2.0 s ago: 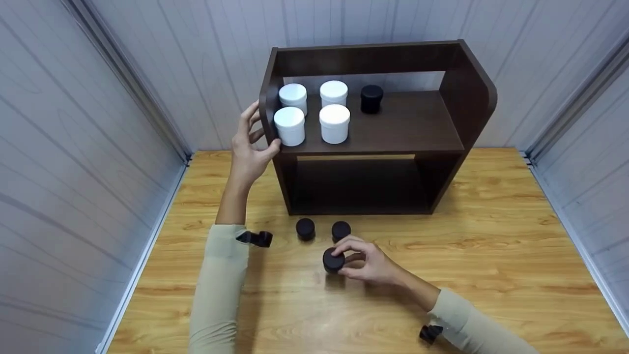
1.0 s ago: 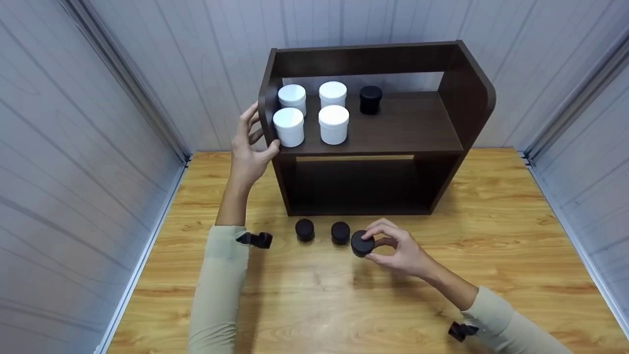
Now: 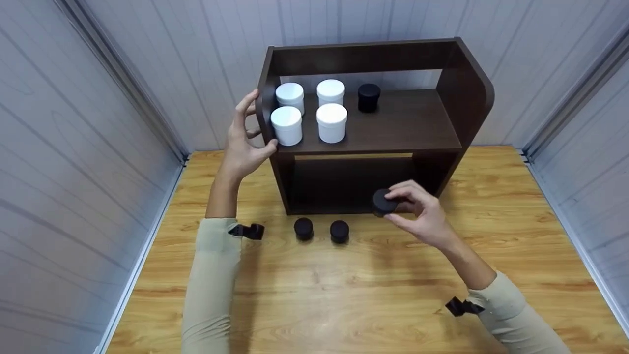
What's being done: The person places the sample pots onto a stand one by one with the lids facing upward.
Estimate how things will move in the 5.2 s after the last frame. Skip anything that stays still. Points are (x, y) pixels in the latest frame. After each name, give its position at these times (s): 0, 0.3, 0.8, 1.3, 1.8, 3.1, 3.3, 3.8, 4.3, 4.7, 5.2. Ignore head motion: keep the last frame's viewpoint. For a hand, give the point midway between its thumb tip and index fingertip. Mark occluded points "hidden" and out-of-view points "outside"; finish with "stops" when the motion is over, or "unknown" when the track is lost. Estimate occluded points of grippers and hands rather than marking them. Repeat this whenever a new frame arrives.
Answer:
small black sample pot: (384, 203) (391, 184) (396, 147) (384, 118) (372, 119) stops
right hand: (383, 206) (389, 188) (396, 149) (383, 116) (371, 117) (381, 120) (389, 125) (399, 153) (394, 178) (371, 202) (353, 223)

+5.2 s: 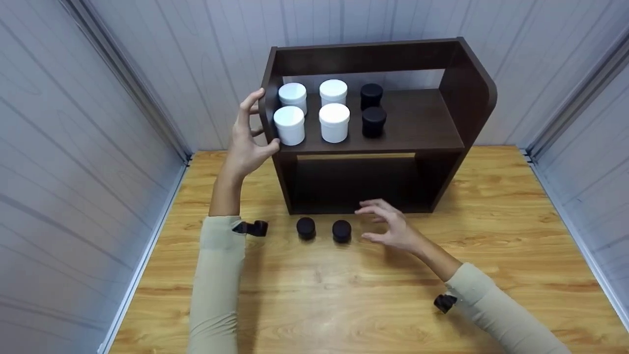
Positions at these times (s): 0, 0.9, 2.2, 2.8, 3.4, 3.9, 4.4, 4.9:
small black sample pot: (342, 231) (341, 232) (344, 225) (359, 217) (391, 194) (410, 164) (414, 123) (411, 101)
right hand: (356, 223) (339, 233) (341, 225) (356, 218) (389, 196) (410, 165) (411, 119) (407, 96)

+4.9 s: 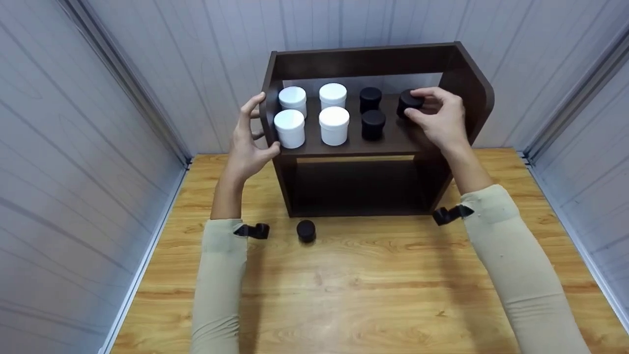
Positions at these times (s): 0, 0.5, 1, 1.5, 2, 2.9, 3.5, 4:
right hand: (405, 100) (405, 94) (404, 94) (407, 90) (412, 94) (414, 124) (403, 165) (379, 195)

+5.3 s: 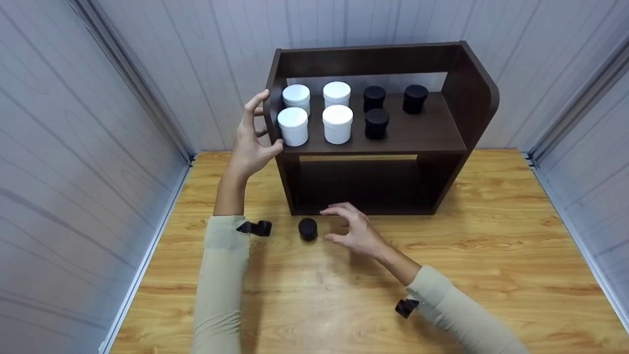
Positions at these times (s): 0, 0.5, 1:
right hand: (320, 224) (308, 224) (304, 228)

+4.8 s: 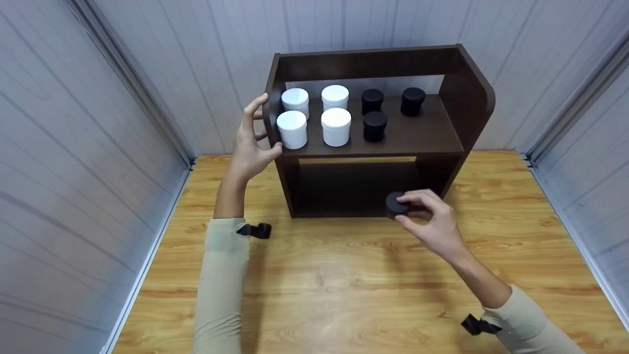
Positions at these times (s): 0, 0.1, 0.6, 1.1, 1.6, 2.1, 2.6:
small black sample pot: (397, 205) (404, 197) (419, 158) (421, 123) (416, 122) stops
right hand: (395, 208) (400, 200) (416, 158) (418, 122) (412, 118) stops

